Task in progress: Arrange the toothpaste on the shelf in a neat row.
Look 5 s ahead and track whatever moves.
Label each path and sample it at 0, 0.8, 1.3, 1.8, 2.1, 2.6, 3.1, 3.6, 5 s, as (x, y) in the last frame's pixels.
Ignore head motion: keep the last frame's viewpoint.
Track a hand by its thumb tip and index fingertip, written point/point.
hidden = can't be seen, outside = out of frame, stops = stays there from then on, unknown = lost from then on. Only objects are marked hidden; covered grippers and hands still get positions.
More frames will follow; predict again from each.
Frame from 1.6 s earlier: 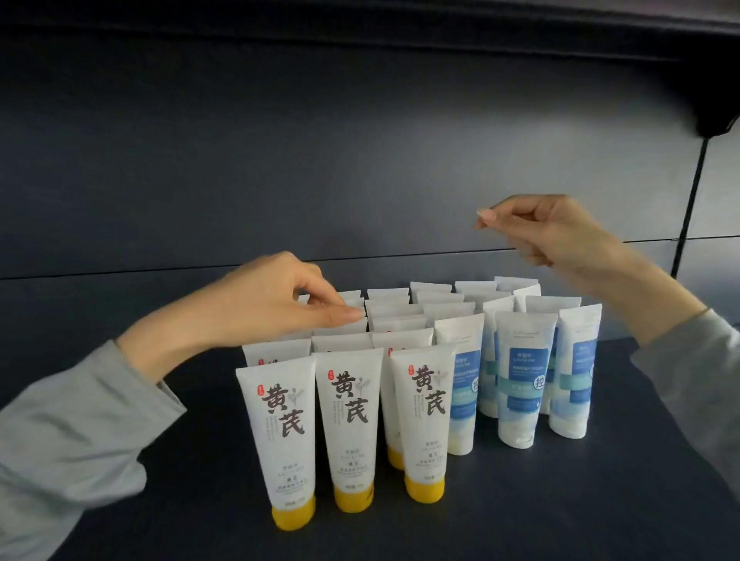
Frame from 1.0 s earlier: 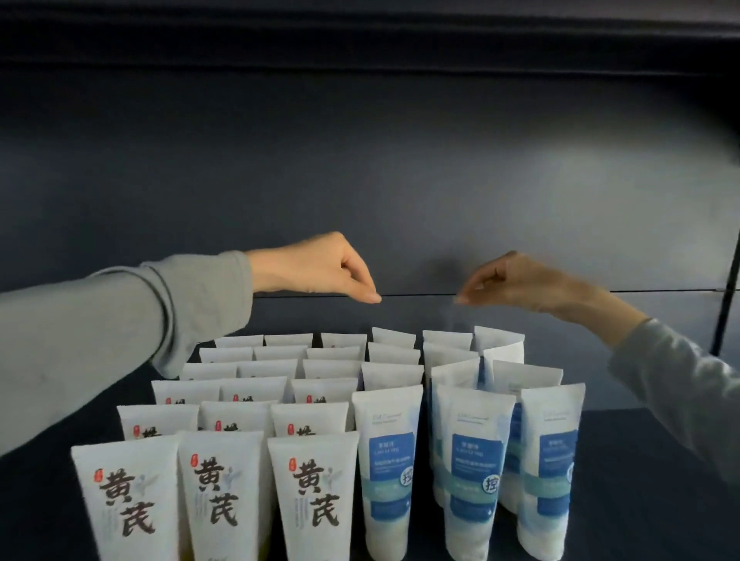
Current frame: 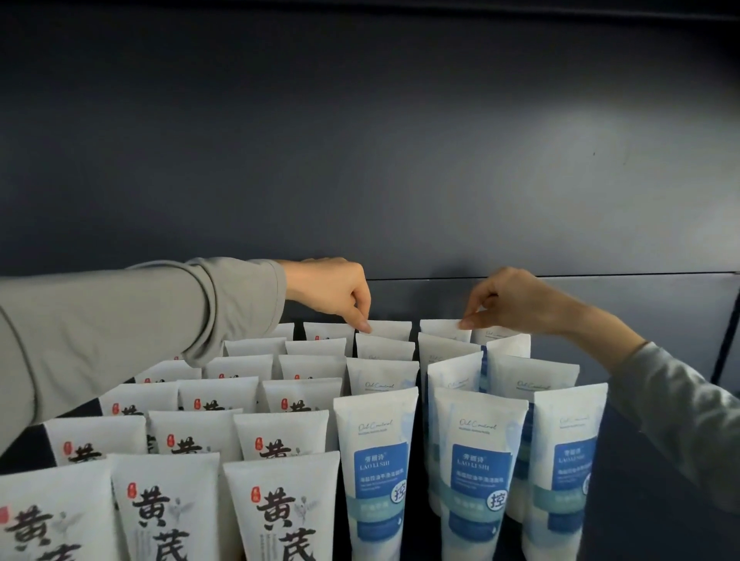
blue and white tube: (443, 348) (443, 348) (443, 348) (443, 348) (443, 348) (443, 348) (438, 349) (442, 347) (459, 347)
left hand: (375, 328)/(358, 327) (390, 328)/(377, 333) (390, 325)/(380, 330) (389, 327)/(378, 333) (389, 328)/(377, 334) (391, 319)/(381, 325) (401, 344)/(391, 347) (403, 342)/(394, 345) (452, 343)/(441, 347)
right hand: (451, 323)/(463, 322) (462, 316)/(471, 318) (502, 329)/(510, 333) (509, 326)/(505, 321) (507, 326)/(506, 325) (495, 305)/(503, 310) (455, 346)/(459, 351) (454, 339)/(460, 344) (534, 341)/(538, 344)

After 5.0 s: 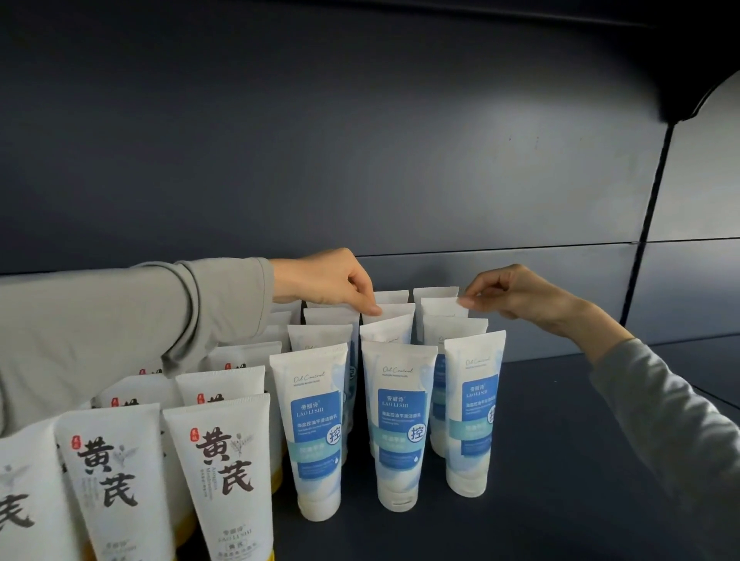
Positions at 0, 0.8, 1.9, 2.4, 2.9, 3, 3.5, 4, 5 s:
blue and white tube: (320, 337) (320, 337) (315, 337) (322, 336) (329, 334) (330, 334) (328, 336) (340, 336) (341, 337)
left hand: (387, 310)/(377, 313) (354, 307)/(347, 309) (325, 311)/(307, 315) (315, 332)/(299, 334) (324, 326)/(308, 327) (326, 325)/(310, 328) (323, 331)/(312, 333) (345, 325)/(336, 331) (348, 321)/(343, 324)
right hand: (460, 305)/(463, 307) (459, 279)/(460, 280) (396, 319)/(393, 319) (387, 323)/(400, 327) (392, 322)/(410, 327) (392, 323)/(411, 326) (407, 321)/(413, 321) (462, 326)/(466, 328) (468, 323)/(468, 321)

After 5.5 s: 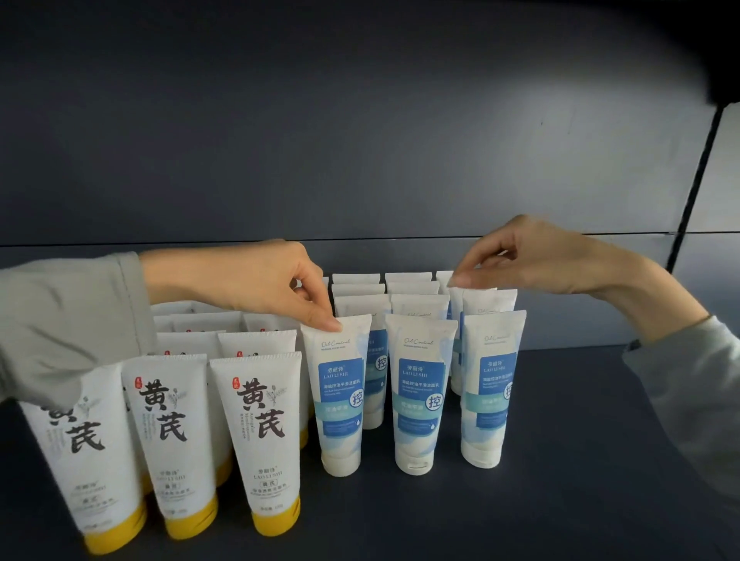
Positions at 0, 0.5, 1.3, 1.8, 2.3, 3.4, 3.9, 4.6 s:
blue and white tube: (339, 393) (342, 393) (362, 381) (362, 381) (370, 380) stops
blue and white tube: (419, 393) (422, 392) (427, 380) (429, 380) (429, 380) (429, 380) (428, 381) (440, 379)
left hand: (348, 325)/(339, 331) (356, 328)/(342, 330) (373, 318)/(358, 322) (363, 320)/(350, 322) (370, 319)/(360, 321) (365, 319)/(354, 322) (368, 320)/(357, 321) (371, 320)/(357, 320)
right hand: (458, 280)/(449, 286) (422, 323)/(428, 327) (426, 315)/(438, 322) (495, 326)/(483, 325) (501, 324)/(512, 333) (512, 316)/(510, 322) (435, 307)/(446, 308) (443, 309)/(457, 312)

